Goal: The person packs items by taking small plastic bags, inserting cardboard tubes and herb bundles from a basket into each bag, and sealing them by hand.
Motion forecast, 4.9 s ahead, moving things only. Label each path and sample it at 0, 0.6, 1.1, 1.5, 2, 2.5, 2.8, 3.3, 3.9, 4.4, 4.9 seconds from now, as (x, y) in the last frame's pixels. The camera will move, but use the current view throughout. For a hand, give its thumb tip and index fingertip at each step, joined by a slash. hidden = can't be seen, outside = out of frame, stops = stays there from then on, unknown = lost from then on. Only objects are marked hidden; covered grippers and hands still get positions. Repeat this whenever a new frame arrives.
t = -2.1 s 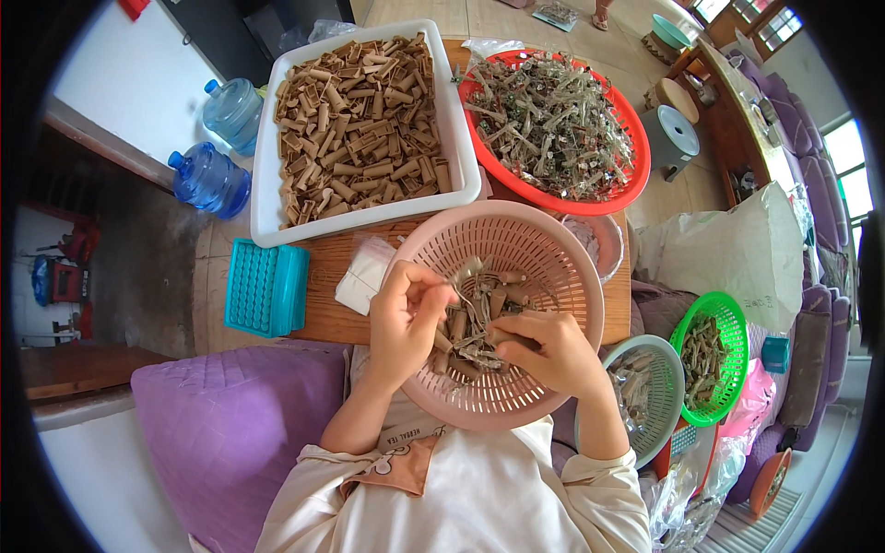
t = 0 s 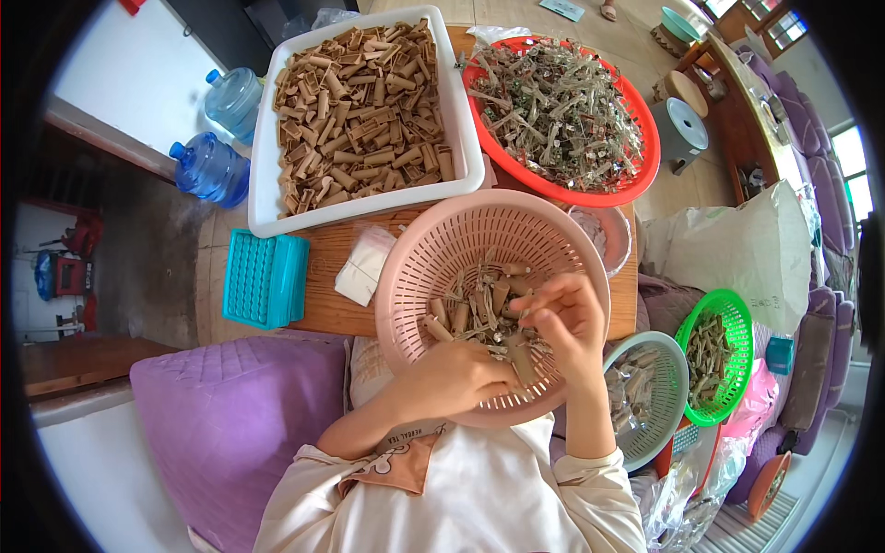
brown cardboard tube with clear strip: (523, 362) (531, 351) (509, 335) (499, 332) (527, 313) (536, 302) (545, 280) (508, 281) (502, 298) (493, 299) (488, 307)
small clear zip bag: hidden hidden hidden hidden (376, 250) (369, 249) (408, 277) (466, 288) (491, 299) (488, 304) (496, 301)
left hand: (497, 375)/(501, 368) (504, 357)/(503, 349) (511, 388)/(507, 377) (486, 346)/(467, 330) (368, 247)/(351, 238) (357, 245)/(351, 239) (423, 301)/(409, 266) (474, 318)/(464, 272) (492, 319)/(492, 277) (503, 326)/(499, 295) (499, 313)/(496, 287)
right hand: (523, 320)/(526, 295) (555, 332)/(504, 323) (521, 343)/(513, 313) (511, 344)/(505, 314) (534, 325)/(530, 300) (540, 317)/(535, 286) (545, 301)/(551, 265) (512, 294)/(520, 268) (515, 300)/(516, 288) (499, 310)/(511, 289) (510, 305)/(509, 270)

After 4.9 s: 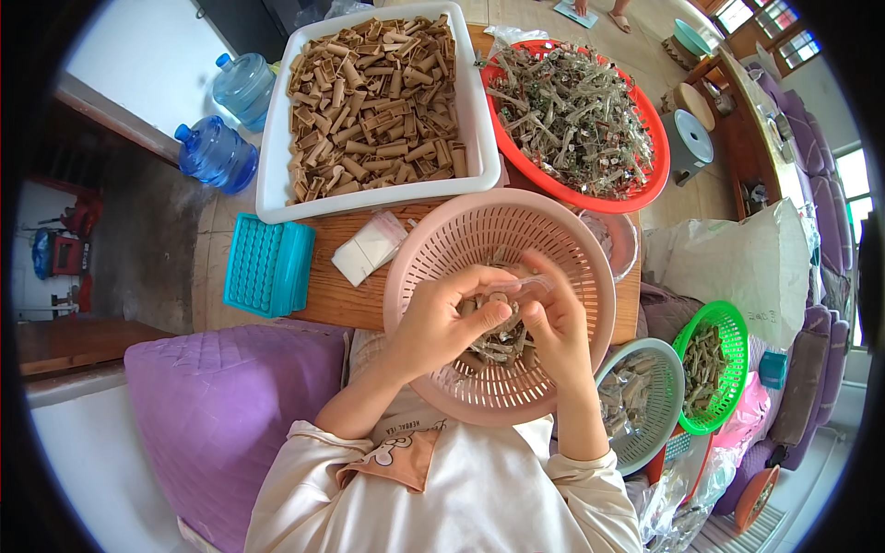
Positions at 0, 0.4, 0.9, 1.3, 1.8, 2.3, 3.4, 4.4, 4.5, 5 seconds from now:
brown cardboard tube with clear strip: (501, 304) (501, 326) (502, 353) (502, 353) (503, 352) (517, 325) hidden hidden hidden hidden
small clear zip bag: (509, 299) (499, 345) (499, 347) (498, 355) (501, 347) (517, 320) hidden hidden hidden hidden
brown cardboard tube with clear strip: hidden hidden hidden hidden hidden hidden hidden (511, 280) (510, 283) (542, 279)
left hand: (512, 311)/(509, 285) (494, 310)/(504, 290) (414, 241)/(414, 233) (485, 326)/(500, 308) (365, 218)/(366, 211) (515, 290)/(506, 282) (416, 267)/(414, 256) (498, 298)/(493, 287) (489, 291)/(485, 285) (368, 234)/(357, 224)
right hand: (523, 304)/(522, 268) (513, 312)/(510, 297) (518, 340)/(507, 319) (509, 333)/(512, 327) (520, 337)/(509, 317) (540, 304)/(525, 284) (555, 317)/(558, 291) (530, 298)/(526, 267) (524, 302)/(519, 271) (547, 297)/(546, 269)

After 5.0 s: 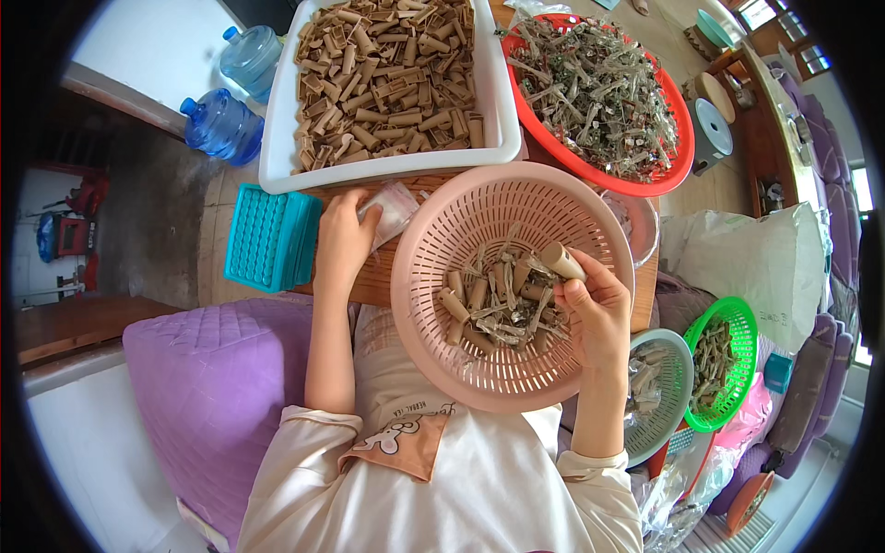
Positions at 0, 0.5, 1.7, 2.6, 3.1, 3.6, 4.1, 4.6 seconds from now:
brown cardboard tube with clear strip: (561, 261) (563, 261) (542, 285) (563, 261) (530, 297) (519, 285) (536, 281) (506, 291)
small clear zip bag: (393, 210) (392, 208) (506, 273) (510, 284) (522, 298) (533, 279) (544, 280) (518, 282)
left hand: (378, 205)/(367, 195) (376, 192)/(367, 193) (483, 286)/(484, 265) (493, 306)/(494, 267) (528, 319)/(526, 271) (531, 300)/(528, 262) (520, 280)/(513, 243) (524, 287)/(521, 259)
right hand: (566, 280)/(566, 250) (570, 278)/(567, 251) (549, 305)/(550, 268) (576, 280)/(591, 254) (548, 300)/(551, 279) (541, 301)/(562, 250) (572, 271)/(554, 258) (522, 304)/(508, 260)

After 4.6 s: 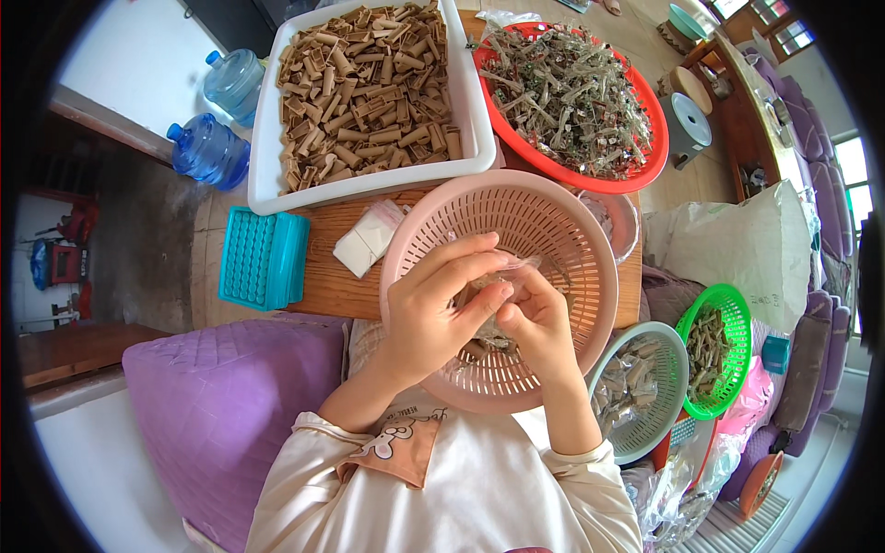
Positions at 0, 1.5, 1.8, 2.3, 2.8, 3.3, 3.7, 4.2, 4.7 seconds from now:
brown cardboard tube with clear strip: (487, 293) (523, 300) (523, 331) hidden hidden hidden hidden hidden hidden
small clear zip bag: (498, 283) (523, 295) (530, 325) hidden hidden hidden hidden hidden hidden
brown cardboard tube with clear strip: hidden hidden hidden hidden hidden hidden (510, 226) (542, 226) (525, 233)
small clear zip bag: hidden hidden hidden hidden (381, 230) (374, 223) (352, 291) (484, 330) (449, 305)
left hand: (503, 287)/(498, 261) (476, 278)/(483, 294) (505, 284)/(494, 291) (410, 281)/(411, 275) (369, 229)/(357, 221) (358, 211)/(355, 212) (389, 304)/(387, 276) (510, 349)/(511, 288) (502, 326)/(493, 302)
right hand: (503, 304)/(488, 263) (566, 276)/(535, 249) (572, 299)/(533, 280) (629, 340)/(638, 356) (646, 308)/(647, 292) (451, 320)/(461, 303) (502, 240)/(485, 242) (533, 241)/(519, 224) (516, 251)/(508, 231)

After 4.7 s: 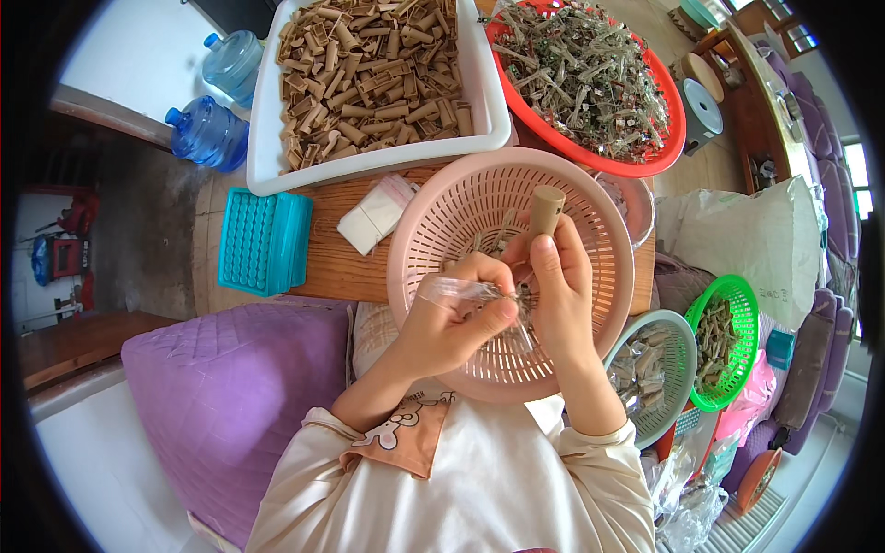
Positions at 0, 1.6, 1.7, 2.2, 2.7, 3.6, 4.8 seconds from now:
brown cardboard tube with clear strip: (545, 216) (560, 243) (556, 241) (543, 254) (549, 252) (561, 250) (529, 276)
small clear zip bag: (463, 292) (498, 262) (503, 269) (503, 293) (511, 272) (520, 274) (522, 292)
left hand: (519, 315)/(510, 288) (486, 288)/(488, 251) (490, 291)/(493, 254) (500, 306)/(503, 253) (516, 295)/(512, 233) (512, 306)/(501, 243) (529, 314)/(529, 259)
right hand: (536, 235)/(527, 213) (553, 270)/(558, 219) (550, 268)/(554, 217) (547, 277)/(546, 229) (553, 275)/(550, 233) (560, 274)/(565, 222) (546, 277)/(553, 251)

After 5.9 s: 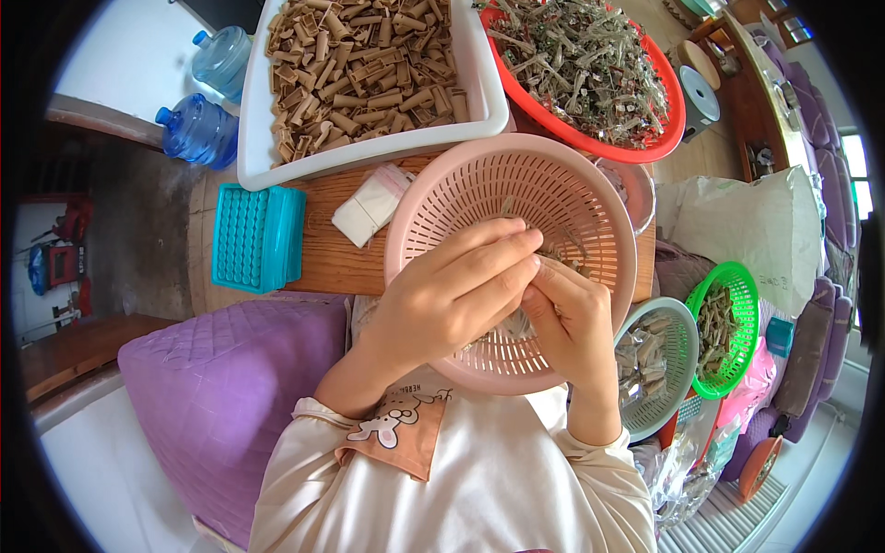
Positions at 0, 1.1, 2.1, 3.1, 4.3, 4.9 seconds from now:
small clear zip bag: (517, 318) (564, 310) hidden hidden hidden hidden
brown cardboard tube with clear strip: hidden hidden (518, 247) (631, 225) (604, 240) (562, 272)
small clear zip bag: hidden hidden (382, 196) (351, 267) (519, 250) (506, 281)
left hand: (509, 276)/(531, 262) (542, 266)/(544, 259) (376, 193)/(361, 175) (380, 290)/(378, 250) (503, 273)/(483, 239) (513, 301)/(508, 252)
right hand: (524, 288)/(518, 259) (618, 281)/(581, 272) (556, 276)/(556, 246) (658, 222)/(637, 183) (590, 257)/(604, 219) (560, 285)/(573, 255)

